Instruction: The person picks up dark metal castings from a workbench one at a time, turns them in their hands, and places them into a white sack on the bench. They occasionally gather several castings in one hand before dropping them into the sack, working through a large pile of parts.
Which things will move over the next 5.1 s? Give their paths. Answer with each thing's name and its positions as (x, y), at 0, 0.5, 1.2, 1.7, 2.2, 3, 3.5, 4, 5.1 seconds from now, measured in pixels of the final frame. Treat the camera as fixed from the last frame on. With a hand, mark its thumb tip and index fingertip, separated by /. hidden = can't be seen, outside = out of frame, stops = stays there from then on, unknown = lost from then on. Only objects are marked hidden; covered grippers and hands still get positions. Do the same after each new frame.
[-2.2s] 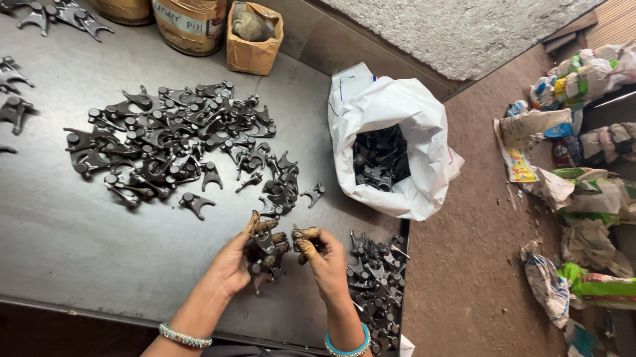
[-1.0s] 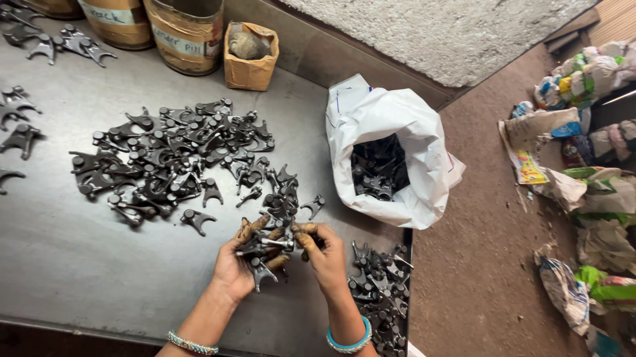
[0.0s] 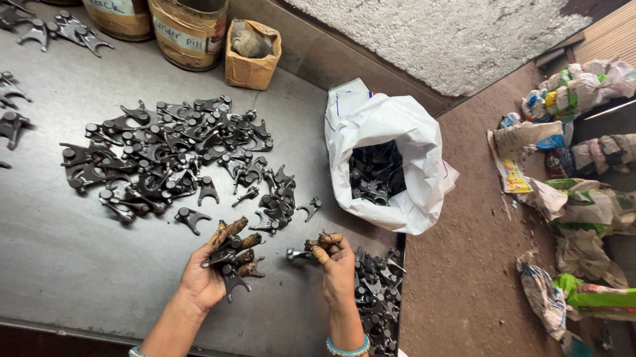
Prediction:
handful of dark castings: (231, 262) (245, 274) (218, 259) (380, 163) hidden hidden hidden hidden hidden
small cluster of dark castings: (275, 200) (275, 200) (275, 200) (275, 200) (276, 198) (286, 211) (287, 204) stops
handful of dark castings: hidden hidden hidden hidden hidden hidden hidden (241, 260) (255, 263)
dark forked casting: (303, 253) (306, 260) (259, 257) (404, 177) hidden hidden hidden hidden hidden
dark forked casting: (310, 207) (310, 207) (310, 207) (309, 206) (307, 205) (312, 254) (296, 257) hidden hidden
left hand: (217, 239)/(235, 233) (239, 244)/(264, 239) (206, 233)/(218, 220) (379, 149)/(362, 130) (261, 224)/(273, 179) (275, 251)/(267, 229) (276, 255)/(281, 253) (239, 230)/(251, 229) (265, 244)/(269, 234)
right hand: (314, 248)/(323, 238) (320, 246)/(331, 236) (254, 261)/(257, 245) (394, 176)/(407, 162) (312, 219)/(310, 200) (326, 255)/(316, 250) (314, 263)/(311, 258) (286, 260)/(289, 243) (321, 256)/(328, 237)

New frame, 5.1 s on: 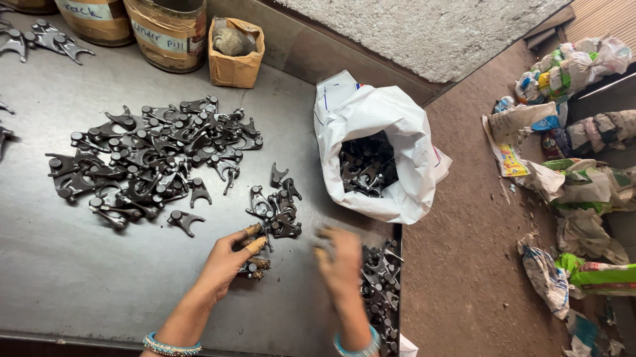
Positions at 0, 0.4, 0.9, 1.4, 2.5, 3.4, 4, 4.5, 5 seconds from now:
handful of dark castings: (252, 262) (254, 264) (266, 269) (254, 262) (242, 242) (261, 253) (243, 264) (256, 265) (235, 258)
dark forked casting: hidden hidden hidden hidden (292, 233) (305, 238) hidden hidden hidden
left hand: (261, 242)/(265, 232) (265, 244)/(261, 228) (267, 240)/(275, 243) (253, 237)/(263, 231) (244, 232)/(260, 200) (261, 242)/(261, 230) (233, 236)/(247, 238) (243, 244)/(255, 244) (224, 235)/(239, 234)
right hand: (318, 251)/(324, 231) (295, 239)/(306, 227) (313, 240)/(303, 237) (315, 235)/(305, 232) (292, 241)/(297, 221) (317, 242)/(316, 233) (291, 243)/(294, 226) (287, 246)/(287, 233) (282, 279)/(289, 260)

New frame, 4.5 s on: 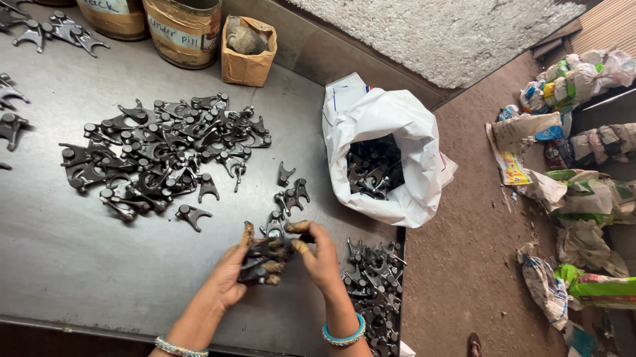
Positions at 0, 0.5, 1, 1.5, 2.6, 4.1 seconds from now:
handful of dark castings: (258, 263) (237, 255) (254, 269) (225, 247) (227, 248) hidden
dark forked casting: hidden (279, 267) (291, 255) hidden hidden hidden
left hand: (246, 241)/(258, 242) (228, 231)/(243, 231) (252, 241)/(269, 243) (211, 224)/(229, 224) (207, 227)/(233, 225) (352, 158)/(332, 145)
right hand: (291, 245)/(291, 233) (284, 277)/(291, 259) (302, 255)/(297, 250) (271, 262)/(284, 250) (266, 230)/(282, 217) (332, 256)/(347, 234)

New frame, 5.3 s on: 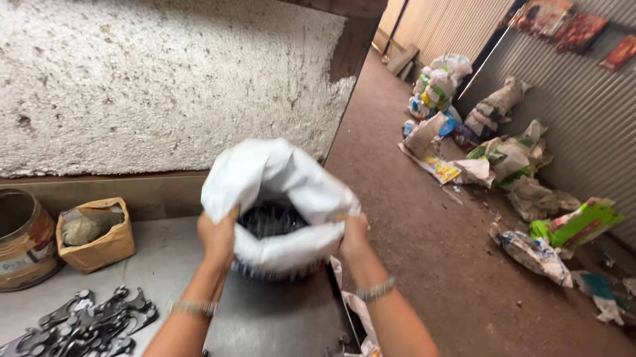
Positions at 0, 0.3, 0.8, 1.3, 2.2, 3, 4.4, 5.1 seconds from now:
white sack of castings: (278, 210) (275, 216) (277, 236) (267, 242) stops
large pile of dark castings: (89, 327) (89, 327) (89, 327) outside outside outside stops
left hand: (237, 201)/(225, 192) (225, 224)/(207, 214) (243, 255)/(214, 255) outside outside outside outside outside
right hand: (334, 218)/(333, 208) (334, 231)/(338, 218) (329, 247)/(342, 237) (211, 319)/(213, 299) (128, 356)/(126, 318) outside outside outside

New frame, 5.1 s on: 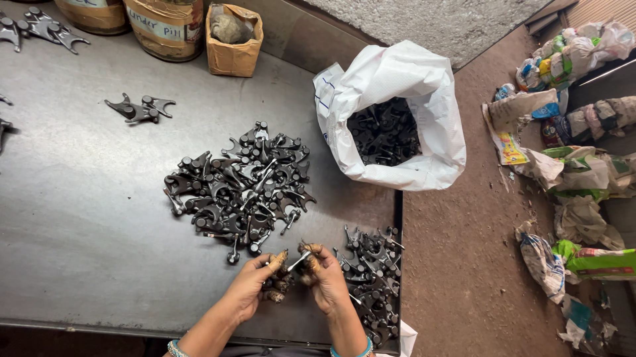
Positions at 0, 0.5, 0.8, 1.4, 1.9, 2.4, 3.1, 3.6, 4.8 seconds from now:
handful of dark castings: (270, 283) (267, 279) (264, 274) (260, 274) (263, 276) (254, 275) (239, 262) (267, 274) (250, 283)
dark forked casting: hidden hidden (304, 221) (310, 246) (301, 257) hidden hidden hidden hidden
dark forked casting: hidden hidden hidden hidden hidden (278, 211) (282, 245) (304, 254) hidden
left hand: (277, 261)/(280, 264) (276, 259)/(280, 262) (263, 245)/(280, 255) (261, 248)/(276, 256) (267, 254)/(280, 251) (253, 249)/(267, 252) (232, 236)/(248, 237) (261, 244)/(283, 248) (245, 256)/(266, 255)
right hand: (308, 257)/(307, 248) (317, 255)/(316, 257) (302, 232)/(308, 217) (321, 247)/(317, 233) (316, 244)/(303, 249) (276, 221)/(277, 207) (286, 253)/(295, 236) (318, 247)/(309, 243) (297, 244)/(308, 230)

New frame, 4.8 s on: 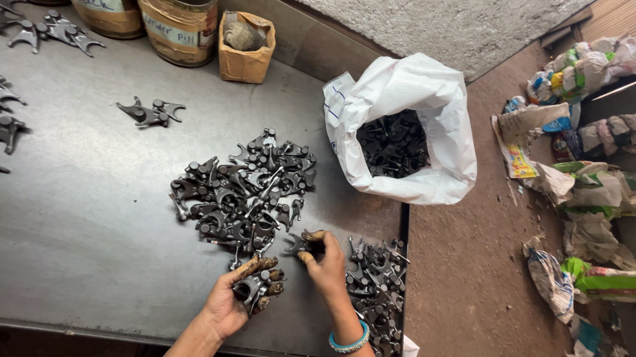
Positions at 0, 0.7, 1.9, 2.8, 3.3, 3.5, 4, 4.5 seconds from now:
handful of dark castings: (252, 290) (191, 276) (261, 287) (233, 266) (236, 265) (229, 267) (244, 274) (269, 293)
dark forked casting: (300, 245) hidden (373, 230) stops
dark forked casting: hidden hidden hidden hidden (280, 262) (291, 269) (304, 268) (305, 259)
left hand: (249, 263)/(270, 262) (209, 263)/(214, 247) (274, 267)/(283, 259) (223, 244)/(243, 236) (224, 241)/(243, 234) (221, 243)/(242, 236) (230, 252)/(251, 246) (266, 271)/(279, 262)
right hand: (301, 252)/(313, 238) (358, 235)/(360, 218) (328, 265)/(323, 268) (266, 281)/(281, 252) (272, 276)/(270, 265) (296, 278)/(298, 264) (315, 269)/(313, 264) (300, 256)/(303, 256)

